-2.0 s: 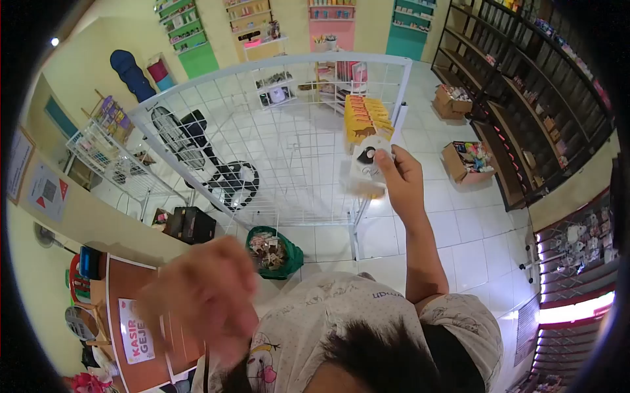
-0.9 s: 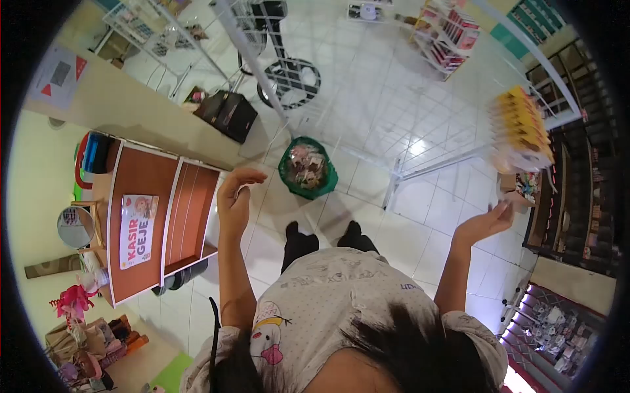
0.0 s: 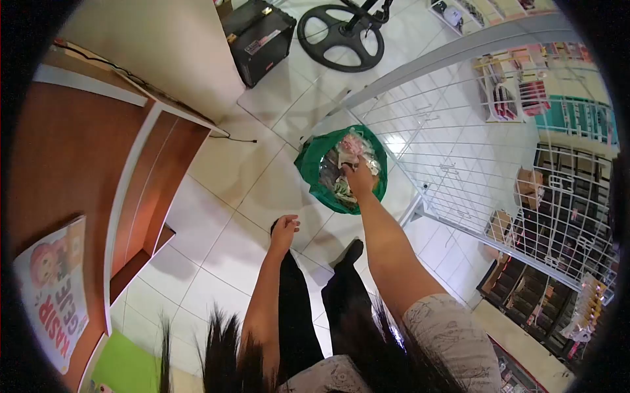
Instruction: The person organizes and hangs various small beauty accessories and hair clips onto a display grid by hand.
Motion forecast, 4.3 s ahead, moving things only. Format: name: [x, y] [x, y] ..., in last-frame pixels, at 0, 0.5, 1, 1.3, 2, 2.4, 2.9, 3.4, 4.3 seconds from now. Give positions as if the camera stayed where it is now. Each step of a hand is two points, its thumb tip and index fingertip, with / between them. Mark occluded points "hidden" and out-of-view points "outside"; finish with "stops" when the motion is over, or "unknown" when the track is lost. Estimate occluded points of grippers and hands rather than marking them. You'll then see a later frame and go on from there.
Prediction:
green hair clip on card: hidden hidden hidden hidden hidden hidden [369, 157] [366, 174] [471, 379]
yellow hair clip on card: hidden hidden hidden hidden hidden hidden [365, 176] [369, 207] [376, 320]
golden brown hair clip on card: hidden [369, 170] [369, 170] [369, 170] [369, 170] [369, 170] hidden hidden [391, 291]
dark purple hair clip on card: hidden [334, 163] [311, 199] [302, 201] [301, 210] [303, 213] [293, 213] [301, 220] hidden
left hand: [294, 222]/[297, 219] [309, 198]/[313, 194] [308, 194]/[309, 195] [296, 198]/[297, 197] [294, 203]/[298, 204] [296, 202]/[301, 207] [290, 200]/[297, 205] [302, 200]/[303, 197] [410, 348]/[415, 316]
right hand: [352, 167]/[359, 157] [333, 166]/[348, 163] [323, 193]/[322, 191] [343, 180]/[357, 179] [355, 189]/[360, 185] [356, 191]/[360, 189] [371, 160]/[374, 165] [370, 179]/[370, 177] [484, 363]/[482, 344]

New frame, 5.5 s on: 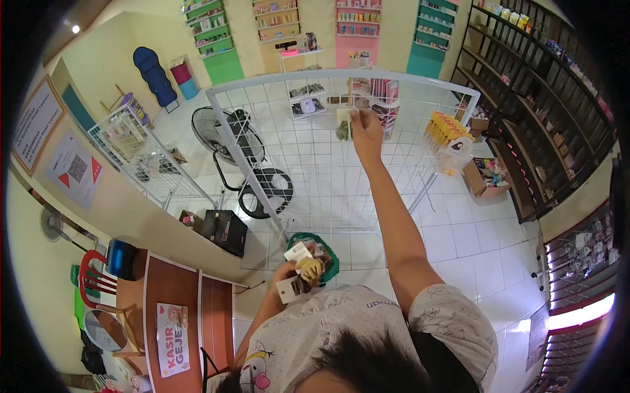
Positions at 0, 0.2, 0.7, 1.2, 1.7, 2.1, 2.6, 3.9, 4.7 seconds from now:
yellow hair clip on card: [307, 265] [310, 241] [317, 220] [352, 160] [347, 130] [345, 125] [345, 125] hidden hidden
golden brown hair clip on card: [312, 252] [311, 249] [308, 243] [306, 237] [312, 239] [319, 232] [347, 166] [346, 137] hidden
reddish brown hair clip on card: [293, 288] [297, 266] [301, 255] [298, 262] [302, 265] [306, 260] [303, 254] [340, 183] hidden
left hand: [296, 264]/[311, 247] [301, 243]/[311, 229] [307, 228]/[309, 215] [300, 231]/[309, 220] [311, 241]/[314, 220] [317, 238]/[311, 207] [298, 222]/[311, 216] [315, 175]/[319, 169] [337, 142]/[337, 136]
right hand: [357, 113]/[360, 114] [351, 158]/[352, 152] [322, 219]/[322, 207] [359, 158]/[362, 149] [353, 133]/[361, 126] [325, 213]/[328, 213] [360, 159]/[360, 161] [352, 174]/[355, 173] [364, 147]/[363, 148]

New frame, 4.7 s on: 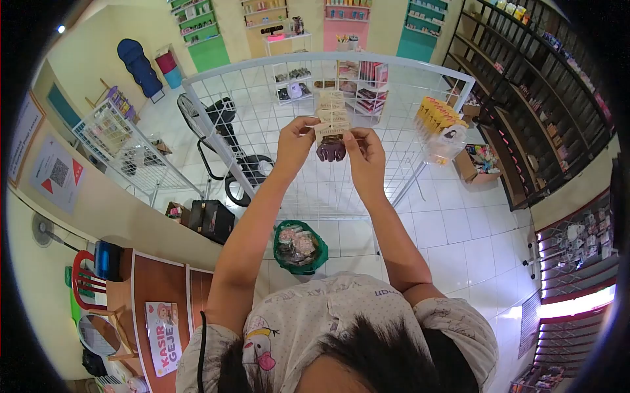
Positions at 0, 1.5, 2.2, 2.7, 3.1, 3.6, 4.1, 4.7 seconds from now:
clear packets of pink accessories with yellow flower: hidden hidden [306, 245] [299, 242] [291, 250] [291, 250] hidden hidden
left hand: [320, 129]/[320, 123] [285, 294]/[289, 293] [295, 304]/[298, 302] [299, 310]/[303, 308] [297, 308]/[300, 306] [296, 309]/[300, 307] [299, 309]/[303, 308] [278, 283]/[265, 269]
right hand: [348, 135]/[348, 135] [319, 263]/[322, 261] [314, 251]/[317, 251] [297, 250]/[305, 242] [298, 249]/[303, 241] [309, 248]/[308, 247] [307, 263]/[307, 262] [282, 273]/[280, 268]

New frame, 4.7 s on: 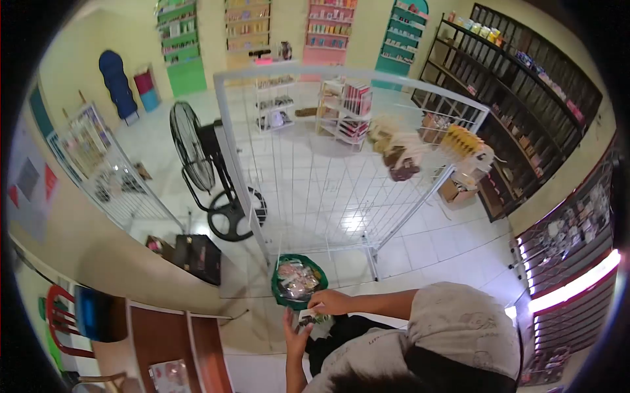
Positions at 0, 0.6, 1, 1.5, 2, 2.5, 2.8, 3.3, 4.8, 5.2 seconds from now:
green hair clip on card: [322, 320] [402, 253] [436, 188] [426, 172] [436, 173] hidden hidden hidden hidden hidden
black hair clip on card: [307, 317] [350, 250] [357, 217] [372, 187] [384, 180] [386, 180] [386, 177] [386, 175] [384, 178] [376, 177]
left hand: [311, 324]/[291, 311] [377, 249]/[368, 240] [369, 209]/[373, 202] [413, 167]/[407, 164] [425, 161]/[418, 159] [424, 160]/[411, 154] [425, 161]/[415, 149] [418, 161]/[410, 150] [388, 140]/[381, 132] [389, 137]/[383, 132]
right hand: [315, 312]/[310, 308] [406, 242]/[403, 239] [445, 176]/[440, 172] [432, 160]/[433, 160] [442, 172]/[440, 166] [441, 161]/[441, 163] [438, 158]/[440, 159] [437, 156]/[437, 157] [446, 145]/[411, 127] [444, 140]/[411, 125]

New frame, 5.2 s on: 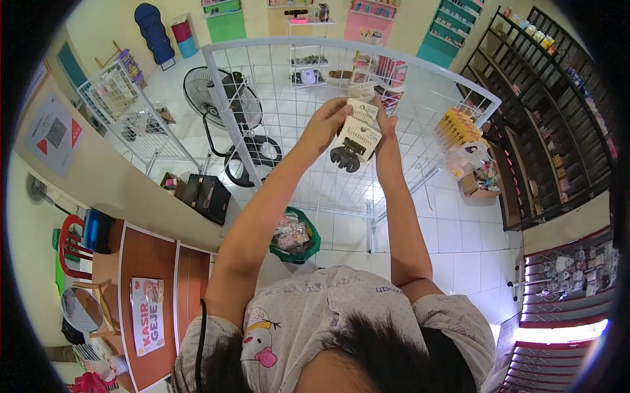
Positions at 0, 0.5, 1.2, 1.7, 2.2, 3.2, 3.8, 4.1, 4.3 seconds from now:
black hair clip on card: [353, 146] [359, 142] [368, 138] [367, 147] [358, 148] [354, 145] [359, 147] stops
left hand: [349, 108]/[352, 102] [334, 117]/[351, 111] [360, 147]/[344, 111] [349, 158]/[337, 117] [330, 115]/[344, 109] [305, 153]/[321, 150] [248, 293]/[255, 292] [269, 296]/[276, 295] [277, 297]/[285, 296]
right hand: [400, 117]/[376, 98] [399, 135]/[379, 113] [366, 150]/[387, 119] [369, 170]/[386, 130] [394, 110]/[368, 94] [391, 137]/[368, 126] [308, 279]/[315, 279] [312, 277]/[317, 277] [302, 251]/[305, 251]

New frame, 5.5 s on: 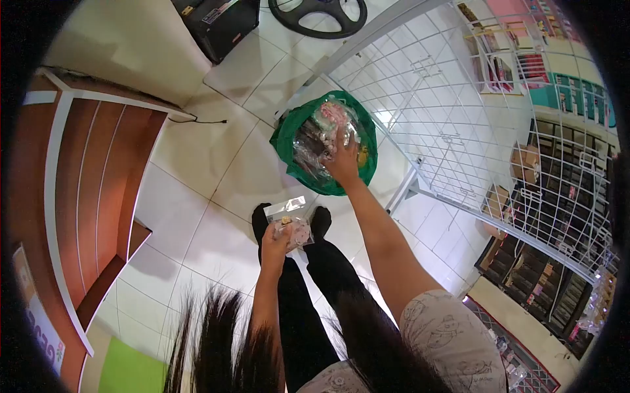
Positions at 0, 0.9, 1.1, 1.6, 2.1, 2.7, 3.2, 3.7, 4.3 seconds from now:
clear packets of pink accessories with yellow flower: [290, 225] [287, 223] [296, 222] [209, 380] hidden hidden hidden hidden hidden
clear packet of pink and pearl beads: [333, 142] [338, 152] [312, 231] hidden hidden hidden hidden hidden hidden
left hand: [288, 226]/[287, 222] [284, 222]/[286, 215] [286, 223]/[303, 215] unknown
right hand: [324, 159]/[343, 128] [342, 173]/[340, 149] [324, 243]/[307, 220] unknown

